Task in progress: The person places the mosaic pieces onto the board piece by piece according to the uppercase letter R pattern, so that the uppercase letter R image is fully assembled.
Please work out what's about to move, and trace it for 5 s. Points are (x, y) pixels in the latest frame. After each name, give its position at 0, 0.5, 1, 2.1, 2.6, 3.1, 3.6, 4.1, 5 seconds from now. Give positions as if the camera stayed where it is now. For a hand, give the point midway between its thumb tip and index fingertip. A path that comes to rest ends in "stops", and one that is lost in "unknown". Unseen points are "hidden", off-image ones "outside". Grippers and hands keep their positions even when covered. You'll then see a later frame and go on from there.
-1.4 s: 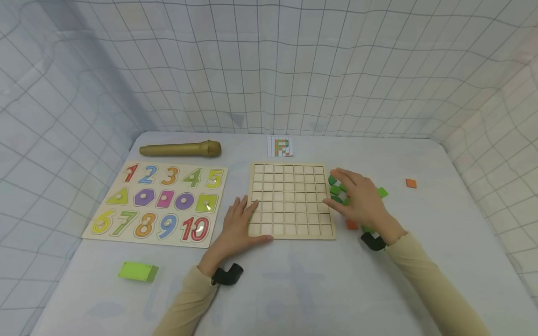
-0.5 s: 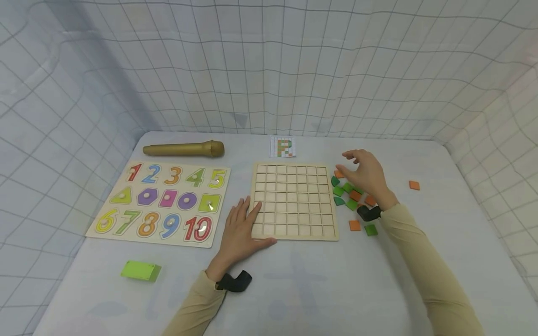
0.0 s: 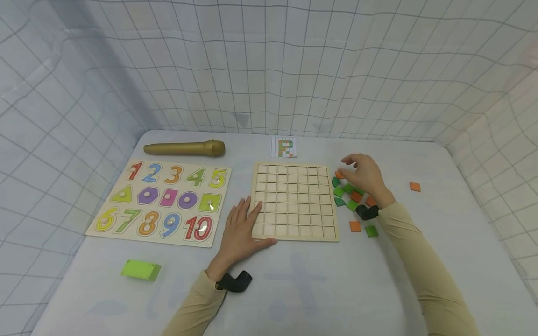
orange square mosaic tile: (340, 175) (339, 174) (340, 173) (337, 171) (299, 168) (283, 175) stops
right hand: (332, 168) (331, 171) (329, 174) (327, 173) (291, 172) (275, 176) (274, 177) (275, 178) (302, 159)

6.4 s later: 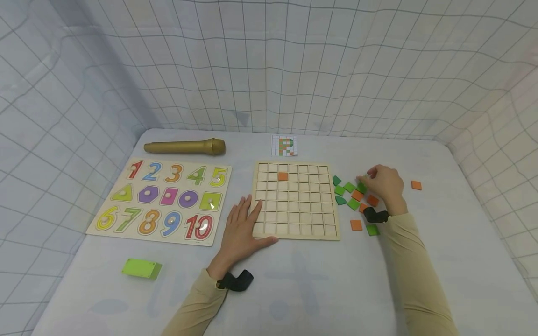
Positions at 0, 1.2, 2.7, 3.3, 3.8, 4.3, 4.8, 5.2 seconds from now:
green square mosaic tile: (361, 179) (328, 168) (283, 186) stops
right hand: (356, 178) (321, 169) (276, 183) (276, 185) (277, 185) (300, 167) (333, 158) (351, 164)

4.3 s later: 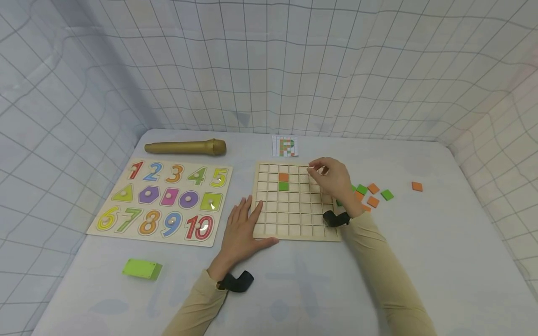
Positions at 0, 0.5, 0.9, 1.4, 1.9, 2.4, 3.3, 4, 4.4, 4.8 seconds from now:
orange square mosaic tile: (373, 189) hidden hidden hidden (374, 187) (373, 188) (301, 187) (284, 196) stops
right hand: (300, 168) (333, 159) (352, 165) (361, 179) (365, 186) (363, 186) (293, 187) (275, 194) stops

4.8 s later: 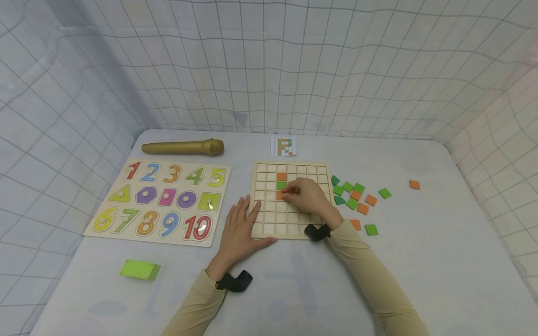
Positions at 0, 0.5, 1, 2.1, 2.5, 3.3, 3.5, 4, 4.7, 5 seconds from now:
green square mosaic tile: (384, 193) (384, 193) (384, 193) (383, 194) (384, 192) (358, 188) (338, 190) (292, 196) (281, 204) (281, 205)
right hand: (274, 195) (280, 189) (323, 168) (378, 185) (377, 191) (353, 186) (332, 186) (285, 197) (273, 203) (274, 206)

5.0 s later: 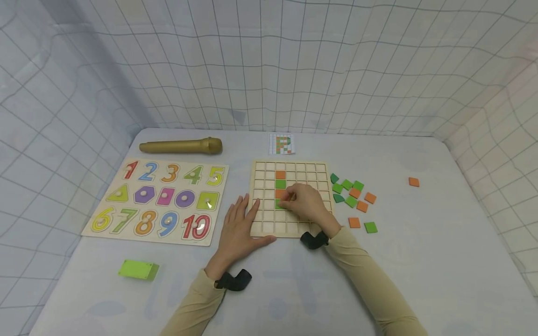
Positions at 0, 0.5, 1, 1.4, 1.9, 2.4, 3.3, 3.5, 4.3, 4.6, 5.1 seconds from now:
orange square mosaic tile: (370, 198) (370, 198) (370, 198) (370, 198) (370, 198) (370, 198) (370, 197) (369, 196) (292, 205) (282, 213) (280, 215)
right hand: (272, 204) (273, 207) (286, 199) (316, 179) (352, 173) (361, 186) (360, 197) (359, 197) (283, 208) (273, 214) (272, 215)

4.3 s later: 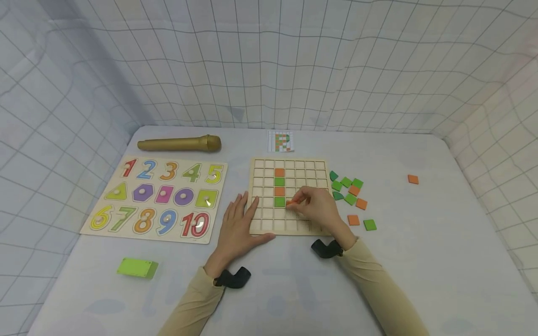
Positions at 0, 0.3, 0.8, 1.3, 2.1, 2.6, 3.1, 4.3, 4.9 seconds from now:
orange square mosaic tile: (291, 203) (281, 211) stops
green square mosaic tile: (357, 183) (357, 183) (357, 183) (357, 183) (357, 183) hidden hidden (357, 182) (321, 190)
right hand: (282, 206) (272, 212) (271, 213) (272, 213) (287, 197) (325, 171) (344, 174) (348, 182) (314, 190)

